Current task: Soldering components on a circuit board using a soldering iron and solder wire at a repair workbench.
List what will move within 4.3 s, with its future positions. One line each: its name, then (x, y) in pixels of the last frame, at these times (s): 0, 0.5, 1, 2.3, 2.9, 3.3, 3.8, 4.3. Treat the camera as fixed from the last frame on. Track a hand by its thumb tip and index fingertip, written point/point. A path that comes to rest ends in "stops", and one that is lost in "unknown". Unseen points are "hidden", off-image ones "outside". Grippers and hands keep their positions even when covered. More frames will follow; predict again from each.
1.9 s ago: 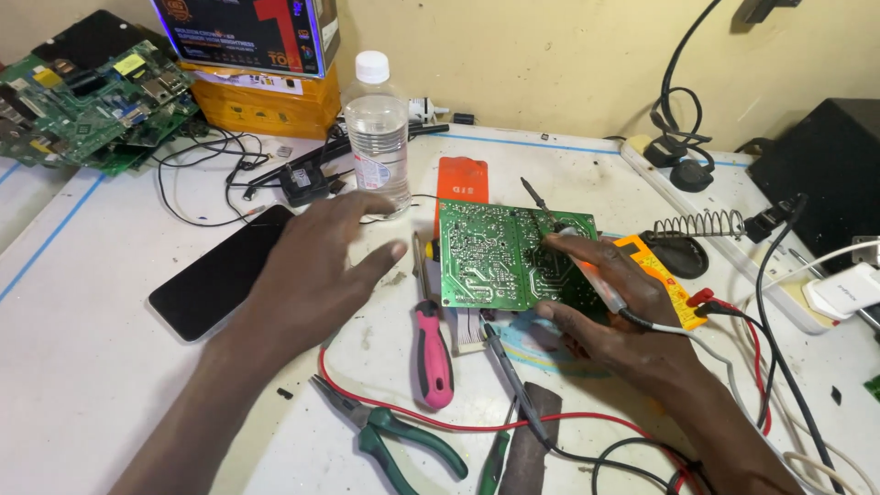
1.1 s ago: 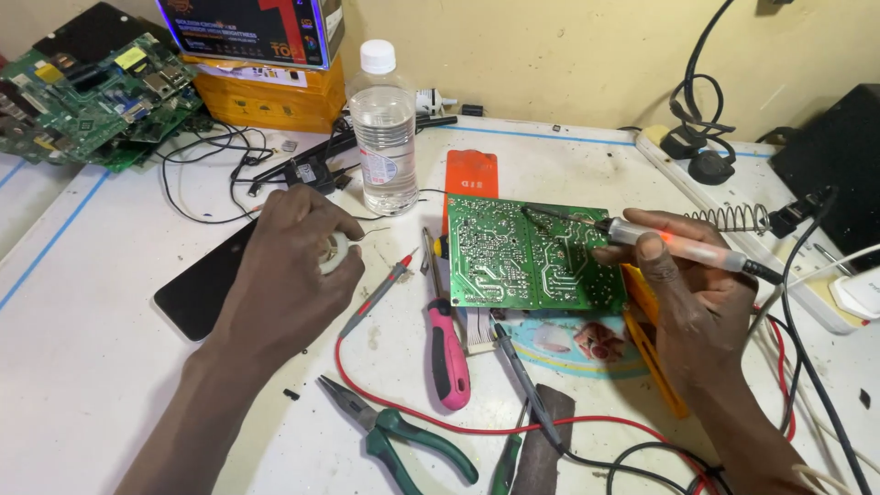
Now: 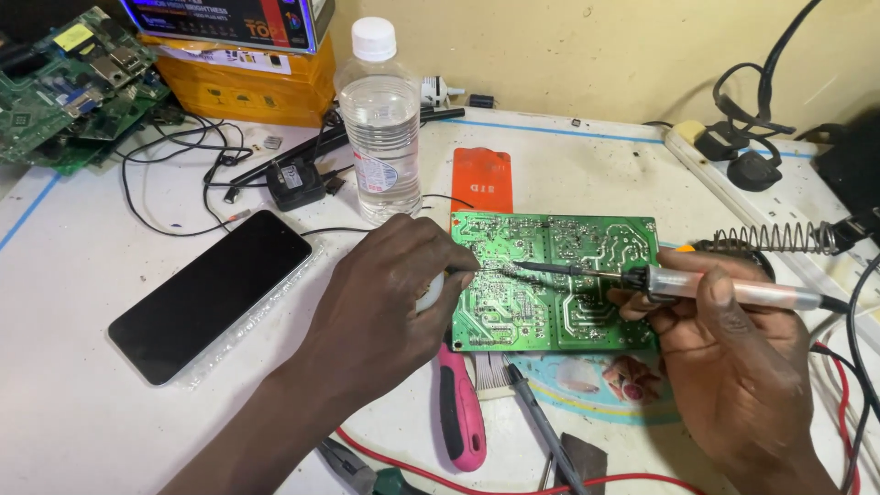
soldering iron: (671, 283) (663, 285) (645, 227) (634, 279) (617, 306) (615, 307) (637, 253) (628, 255)
left hand: (466, 269)/(469, 275) (469, 273)/(454, 281) (456, 272)/(443, 286) (453, 267)/(438, 280) (451, 264)/(438, 278) (456, 266)/(438, 279) (457, 266)/(451, 277) (459, 265)/(453, 277)
right hand: (716, 283)/(673, 266) (691, 292)/(669, 267) (681, 201)/(654, 222) (666, 276)/(655, 261) (622, 309)/(618, 285) (621, 314)/(615, 285) (670, 233)/(661, 250) (661, 230)/(647, 249)

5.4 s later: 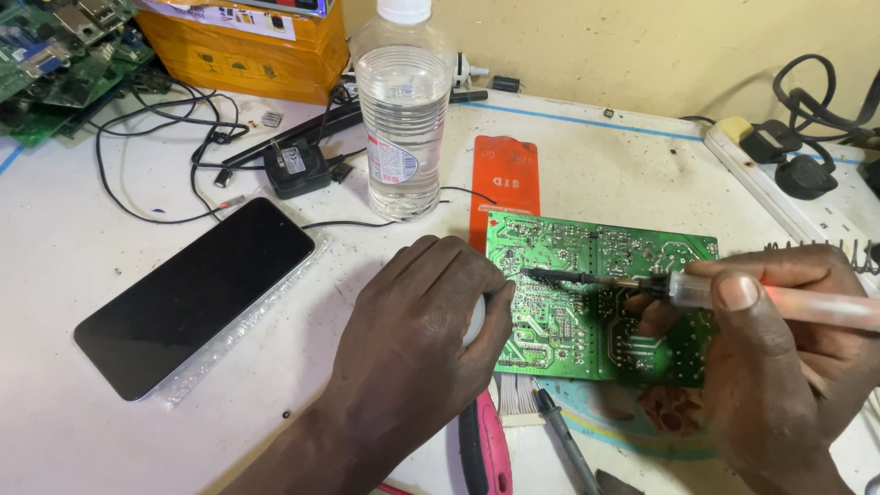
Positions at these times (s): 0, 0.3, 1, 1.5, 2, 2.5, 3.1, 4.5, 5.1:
soldering iron: (698, 292) (706, 290) (702, 286) (708, 285) (704, 279) (716, 277) (711, 279) (718, 273) (717, 271)
white spool of solder wire: (473, 319) (472, 319) (472, 319) (391, 258) hidden hidden hidden (315, 328) (315, 328)
metal tweezers: hidden hidden hidden (443, 291) (443, 291) (450, 290) (450, 282) hidden (456, 244)
left hand: (499, 278)/(489, 302) (497, 281)/(488, 300) (498, 280)/(488, 300) (437, 249)/(415, 264) (432, 303)/(427, 301) (449, 314)/(428, 301) (440, 294)/(427, 297) (444, 297)/(449, 308) (410, 240)/(425, 240)
right hand: (733, 282)/(723, 279) (748, 283)/(736, 281) (744, 274)/(727, 279) (753, 270)/(730, 279) (745, 262)/(730, 277) (757, 258)/(727, 276) (752, 258)/(724, 272) (761, 258)/(722, 269) (759, 252)/(718, 266)

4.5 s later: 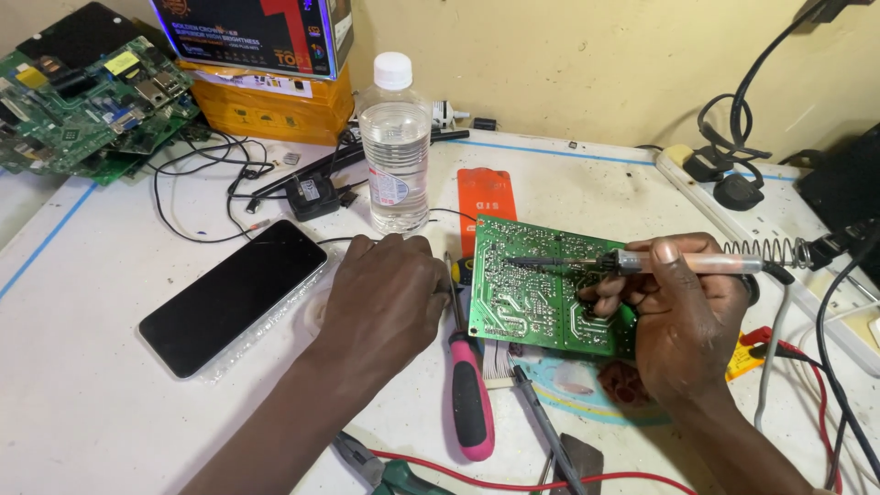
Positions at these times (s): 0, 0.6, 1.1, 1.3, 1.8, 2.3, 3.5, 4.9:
metal tweezers: hidden (436, 246) (475, 210) (488, 226) (449, 263) (454, 266) stops
left hand: (432, 295)/(437, 304) (402, 245)/(413, 244) (480, 209)/(476, 189) (489, 225)/(490, 219) (481, 247)/(482, 230) (485, 250)/(483, 233) (490, 250)/(488, 240) (490, 250)/(488, 240)

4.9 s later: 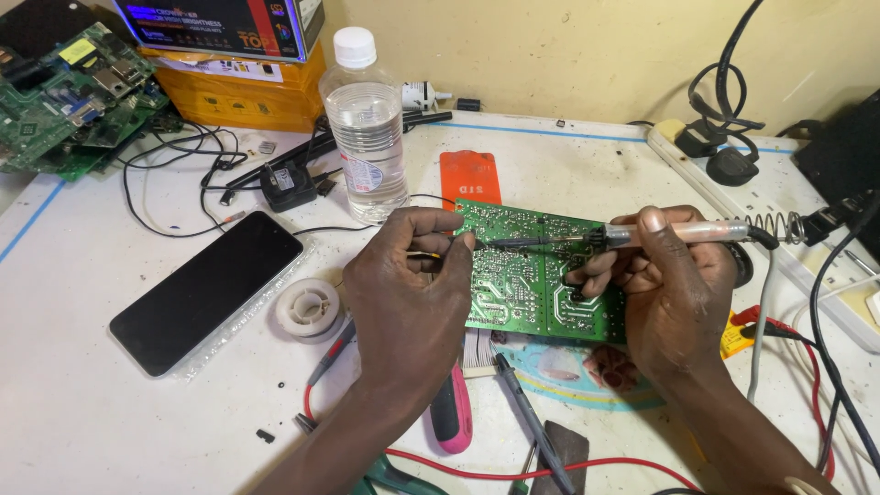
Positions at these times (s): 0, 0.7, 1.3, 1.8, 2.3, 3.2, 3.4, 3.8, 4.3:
soldering iron: (619, 237) (618, 236) (615, 239) (615, 239) (619, 237) (707, 362) (702, 351) (706, 348) (707, 343)
metal tweezers: (432, 254) (431, 253) (429, 253) (426, 252) (425, 253) (526, 367) (528, 373) (532, 377) (536, 377)
left hand: (464, 235)/(462, 225) (464, 235)/(462, 224) (464, 234)/(462, 225) (464, 233)/(459, 224) (460, 235)/(458, 223) (543, 366)/(552, 353) (547, 372)/(552, 360) stops
right hand: (649, 212)/(624, 230) (648, 212)/(623, 230) (643, 217)/(623, 237) (643, 217)/(622, 235) (647, 214)/(621, 230) (730, 349)/(705, 336) (728, 338)/(711, 330) (733, 334)/(720, 329) (731, 329)/(722, 327)

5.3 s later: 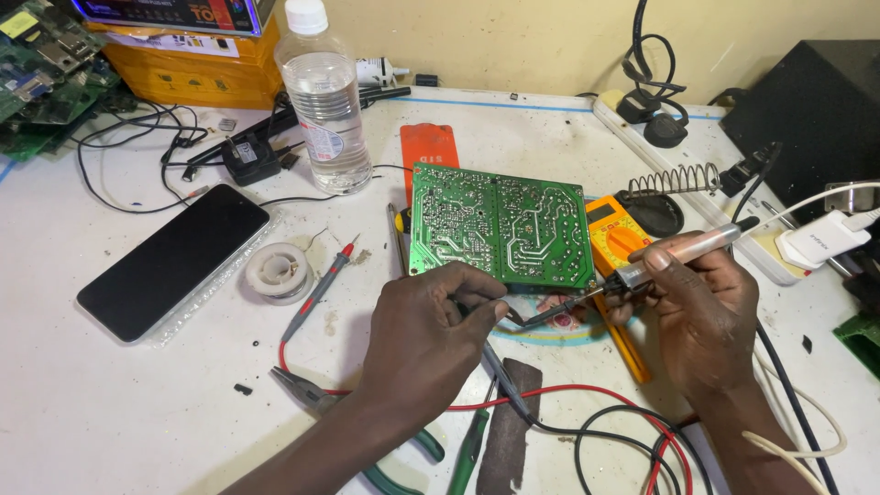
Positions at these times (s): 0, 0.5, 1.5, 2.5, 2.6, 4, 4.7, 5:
soldering iron: (637, 274) (637, 273) (704, 250) (583, 224) (591, 225) (600, 248) (597, 239) (596, 240)
green circuit board: (499, 228) (499, 228) (499, 228) (499, 221) (507, 222) stops
metal tweezers: (488, 309) (487, 307) (375, 192) (373, 202) stops
left hand: (502, 306)/(504, 295) (502, 304)/(505, 292) (363, 182)/(384, 164) (440, 262)/(429, 210) (442, 264)/(432, 212) (446, 271)/(455, 220) stops
right hand: (655, 256)/(651, 257) (656, 252)/(653, 255) (718, 237)/(712, 241) (587, 225)/(586, 214) (600, 228)/(598, 212) (621, 257)/(623, 243) (614, 248)/(623, 234) (613, 249)/(619, 235)

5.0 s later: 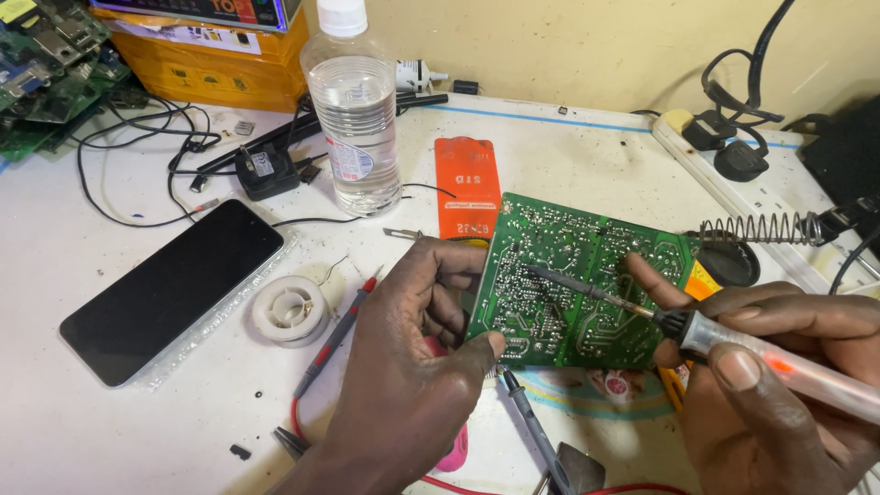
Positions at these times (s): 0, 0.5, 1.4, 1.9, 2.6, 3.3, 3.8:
soldering iron: (707, 334) (741, 341) (712, 351) (709, 349) (716, 348) (757, 322) (741, 320)
right hand: (736, 355)/(740, 332) (773, 374)/(783, 343) (745, 371)/(751, 341) (741, 371)/(747, 340) (751, 370)/(757, 340) (824, 331)/(797, 313) (795, 321)/(762, 303)

